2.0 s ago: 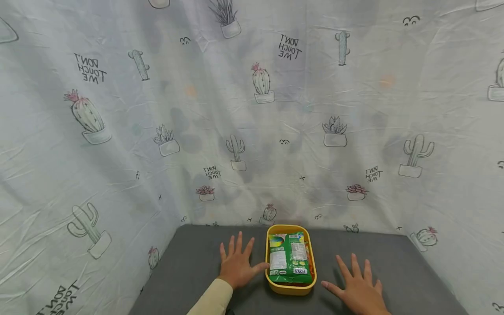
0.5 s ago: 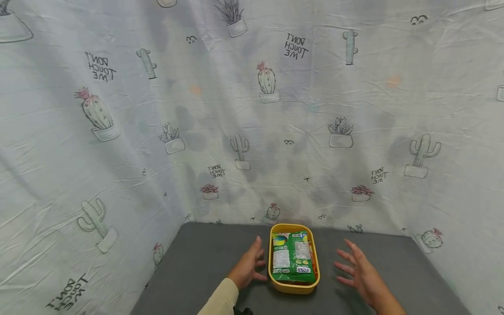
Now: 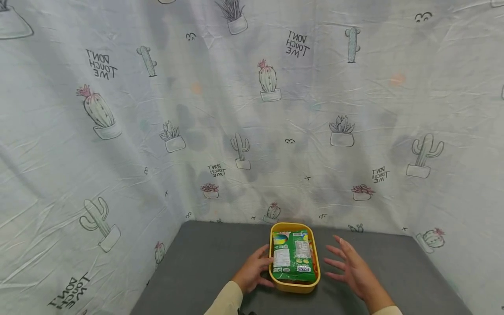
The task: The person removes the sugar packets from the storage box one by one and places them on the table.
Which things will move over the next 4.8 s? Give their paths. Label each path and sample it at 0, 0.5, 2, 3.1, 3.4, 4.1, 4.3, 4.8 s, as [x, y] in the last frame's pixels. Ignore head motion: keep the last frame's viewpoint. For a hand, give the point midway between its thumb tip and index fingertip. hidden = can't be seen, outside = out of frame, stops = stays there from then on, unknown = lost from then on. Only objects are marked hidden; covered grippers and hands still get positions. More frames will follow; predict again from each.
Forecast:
green Fox's candy packet: [293, 256] [293, 256] [293, 256] [292, 253] [291, 253] [291, 253] [292, 251] [300, 246]
right hand: [336, 238] [327, 235] [312, 229] [303, 239] [302, 241] [300, 245] [302, 244] [310, 240]

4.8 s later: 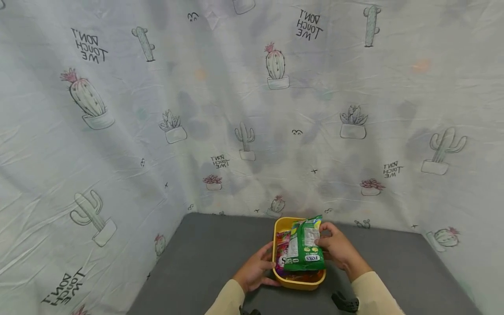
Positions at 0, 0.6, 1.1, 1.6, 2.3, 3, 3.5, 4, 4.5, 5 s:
green Fox's candy packet: [304, 244] [323, 233] [340, 232] [351, 240] [358, 257] [361, 263] [357, 262] [352, 262] stops
right hand: [315, 239] [336, 229] [355, 231] [368, 242] [374, 259] [378, 266] unknown

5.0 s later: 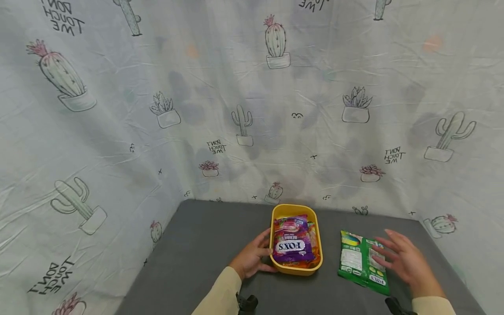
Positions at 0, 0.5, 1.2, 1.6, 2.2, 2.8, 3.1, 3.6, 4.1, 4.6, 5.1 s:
right hand: [387, 229] [367, 224] [344, 221] [333, 220] [320, 220] [313, 220] [309, 221] [305, 220] [303, 223] [299, 228] [299, 229]

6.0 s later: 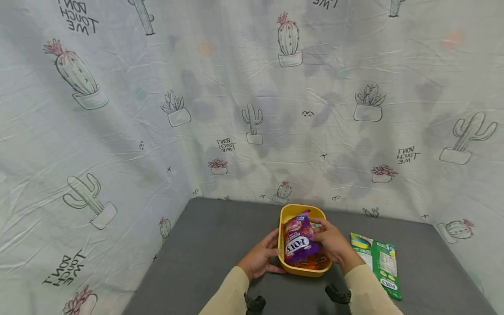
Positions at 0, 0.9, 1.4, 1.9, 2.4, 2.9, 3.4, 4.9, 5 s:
purple Fox's berries candy packet: [300, 237] [312, 233] [320, 229] [323, 227] [334, 223] [353, 222] [367, 228] [381, 259] [380, 259]
right hand: [308, 230] [319, 221] [327, 216] [334, 219] [345, 215] [362, 213] [376, 219] [393, 259] [393, 261]

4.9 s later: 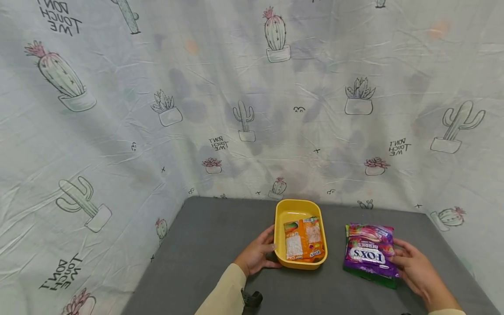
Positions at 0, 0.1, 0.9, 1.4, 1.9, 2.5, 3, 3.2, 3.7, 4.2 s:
right hand: [387, 250] [387, 251] [402, 252] [399, 232] [373, 220] [349, 216] [333, 219] [330, 220] [322, 220] [317, 221]

